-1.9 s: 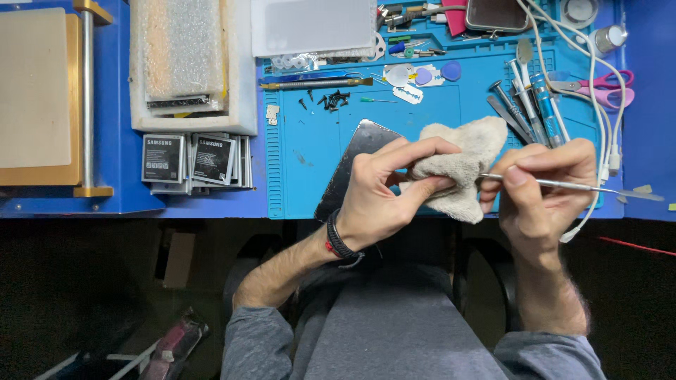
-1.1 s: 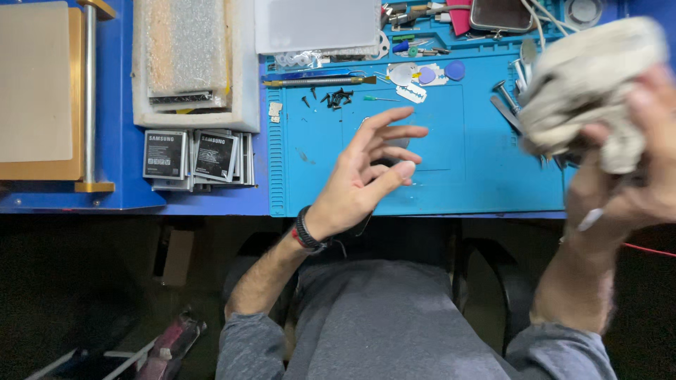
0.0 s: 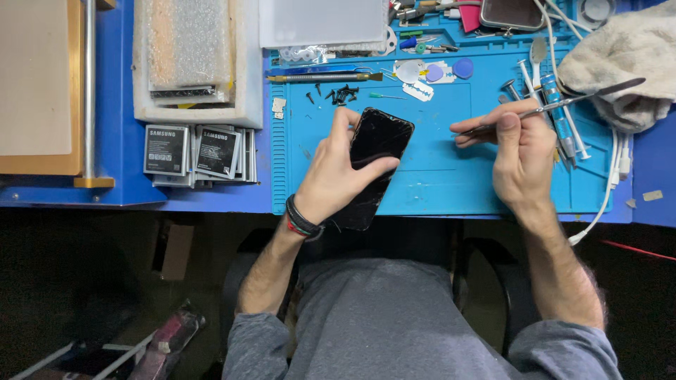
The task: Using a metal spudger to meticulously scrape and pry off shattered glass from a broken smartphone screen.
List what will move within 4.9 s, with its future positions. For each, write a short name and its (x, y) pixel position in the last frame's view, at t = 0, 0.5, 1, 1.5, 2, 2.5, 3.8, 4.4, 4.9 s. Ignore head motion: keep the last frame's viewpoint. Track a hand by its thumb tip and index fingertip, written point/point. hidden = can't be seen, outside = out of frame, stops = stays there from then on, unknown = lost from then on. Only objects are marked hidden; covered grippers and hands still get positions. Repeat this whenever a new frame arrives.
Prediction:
cracked black smartphone: (372, 169) (388, 171) (390, 173) (391, 182) (385, 184) (384, 185) (381, 190) (375, 193) (367, 190)
metal spudger: (555, 106) (511, 87) (495, 88) (501, 95) (496, 99) (491, 104) (488, 130) hidden hidden
left hand: (397, 164)/(362, 132) (387, 144)/(373, 104) (392, 153)/(389, 123) (393, 162)/(384, 129) (391, 157)/(383, 127) (396, 158)/(387, 131) (398, 161)/(385, 122) (400, 164)/(383, 118) (396, 159)/(372, 108)
right hand: (504, 112)/(485, 122) (458, 100)/(460, 101) (455, 99)/(463, 99) (454, 104)/(458, 102) (452, 108)/(458, 106) (444, 116)/(451, 114) (492, 143)/(490, 130) (415, 96)/(426, 79) (425, 94)/(428, 77)

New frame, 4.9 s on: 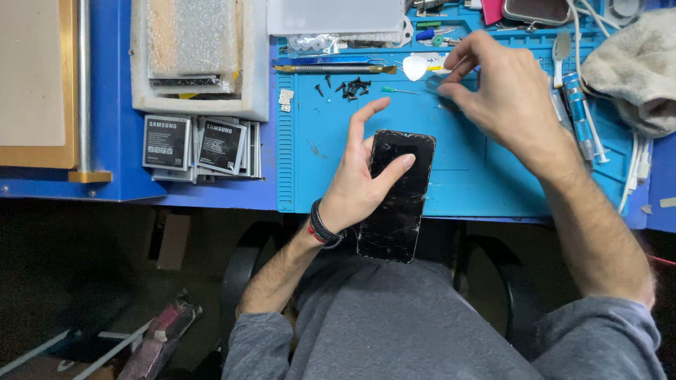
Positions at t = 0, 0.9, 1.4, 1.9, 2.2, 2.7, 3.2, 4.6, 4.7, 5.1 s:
plain razor blade: (441, 74) (448, 150) (447, 151) stops
left hand: (413, 158)/(389, 102) (405, 154)/(387, 105) (408, 152)/(388, 105) (410, 155)/(390, 106) (410, 158)/(391, 111) (410, 157)/(399, 112) (412, 157)/(406, 115) (408, 153)/(400, 119) stops
right hand: (443, 88)/(448, 70) (441, 136)/(444, 131) (440, 135)/(442, 136) (438, 135)/(439, 136) (436, 137)/(438, 137) (435, 139)/(438, 140) (434, 138)/(437, 139) (439, 134)/(441, 133) (437, 134)/(440, 133) (434, 137)/(436, 137)

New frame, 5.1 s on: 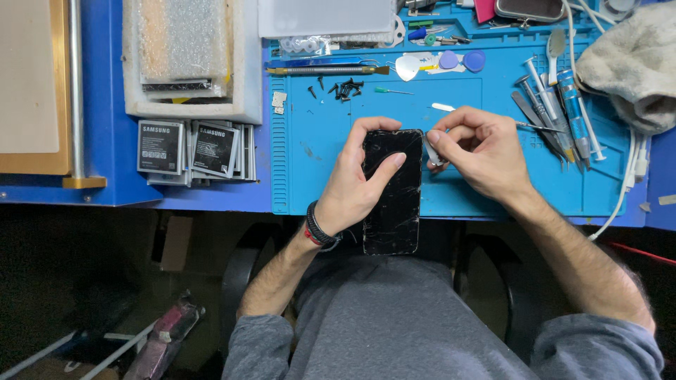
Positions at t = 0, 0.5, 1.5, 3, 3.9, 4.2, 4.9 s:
left hand: (401, 154)/(395, 123) (403, 158)/(398, 129) (406, 162)/(402, 131) (405, 162)/(393, 114) (405, 161)/(394, 113) (404, 163)/(396, 112) (406, 168)/(399, 114)

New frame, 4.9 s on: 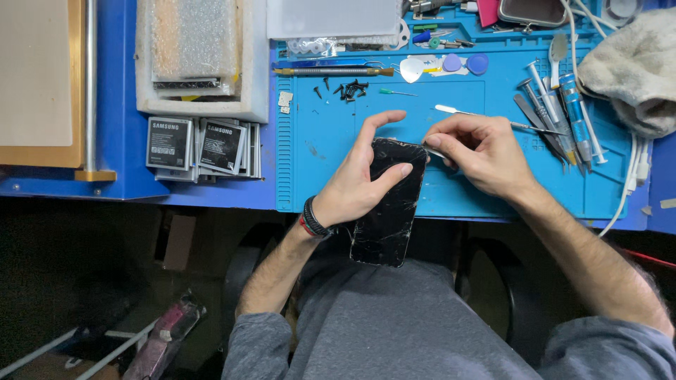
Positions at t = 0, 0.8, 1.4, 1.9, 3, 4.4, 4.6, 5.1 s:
cracked black smartphone: (390, 202) (391, 197) (410, 147) (380, 128) (368, 151) (375, 163) stops
razor blade with yellow tape: (432, 66) (432, 66) (432, 66) (432, 66) (425, 65) (416, 65) (409, 65) (424, 63)
left hand: (409, 167)/(403, 114) (409, 165)/(393, 110) (328, 127)/(348, 93) (346, 128)/(362, 83) (309, 116)/(391, 101) (332, 114)/(406, 107) stops
right hand: (429, 138)/(424, 139) (439, 127)/(438, 125) (474, 133)/(467, 118) (413, 196)/(411, 165) (439, 65)/(442, 65) (440, 57)/(434, 55) (431, 65)/(428, 63) (410, 71)/(426, 73)

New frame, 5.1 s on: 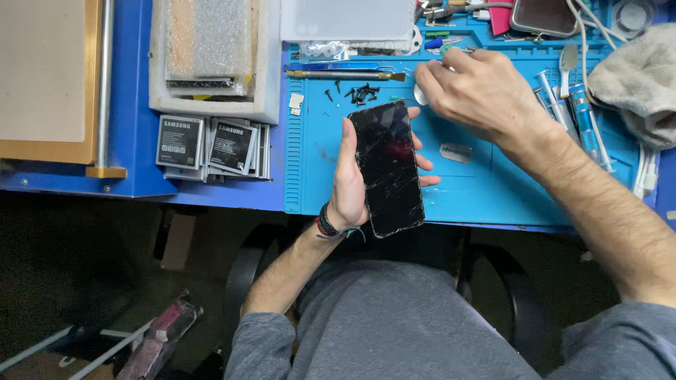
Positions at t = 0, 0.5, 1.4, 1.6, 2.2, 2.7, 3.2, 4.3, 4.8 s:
cracked black smartphone: (386, 169) (388, 172) (397, 178) (398, 179) (401, 181) (402, 185) stops
razor blade with yellow tape: (439, 71) (455, 69) (440, 123) (439, 123) (440, 122) (442, 126) (441, 130) stops
left hand: (346, 120)/(416, 110) (348, 121)/(422, 114) (367, 123)/(435, 158) (367, 119)/(436, 156) (374, 129)/(437, 163) (377, 130)/(439, 167) (375, 130)/(439, 171) (378, 129)/(440, 176) (385, 130)/(442, 182)
right hand: (423, 77)/(438, 80) (455, 72)/(457, 62) (435, 113)/(436, 112) (434, 113)/(434, 112) (435, 115)/(435, 111) (437, 119)/(436, 114) (435, 121)/(436, 116) (436, 122)/(434, 120) (436, 124)/(435, 123)

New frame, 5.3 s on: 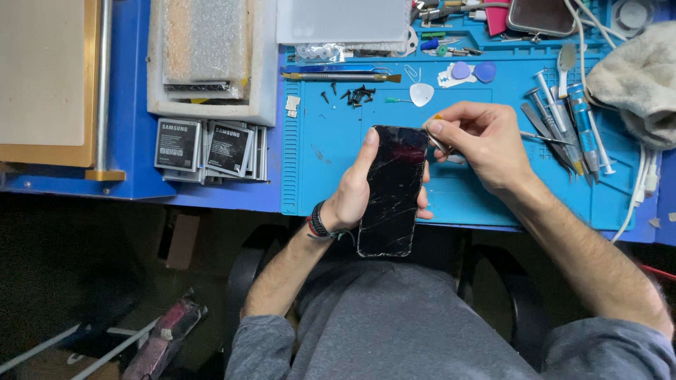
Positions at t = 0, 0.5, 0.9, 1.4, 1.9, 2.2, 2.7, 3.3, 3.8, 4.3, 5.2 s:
cracked black smartphone: (393, 191) (392, 191) (394, 178) (401, 174) stops
left hand: (373, 133)/(432, 182) (375, 137)/(433, 167) (383, 123)/(407, 121) (430, 175)/(375, 103) (419, 170)/(378, 100) (419, 171)/(381, 102) (419, 173)/(381, 104) (419, 173)/(382, 104) (420, 172)/(382, 104) (422, 171)/(381, 104) (425, 166)/(381, 104)
right hand: (428, 126)/(428, 125) (429, 126)/(427, 124) (439, 123)/(437, 122) (436, 123)/(437, 128) (432, 127)/(435, 133) (434, 132)/(439, 128) (433, 129)/(437, 135) (435, 128)/(432, 130) stops

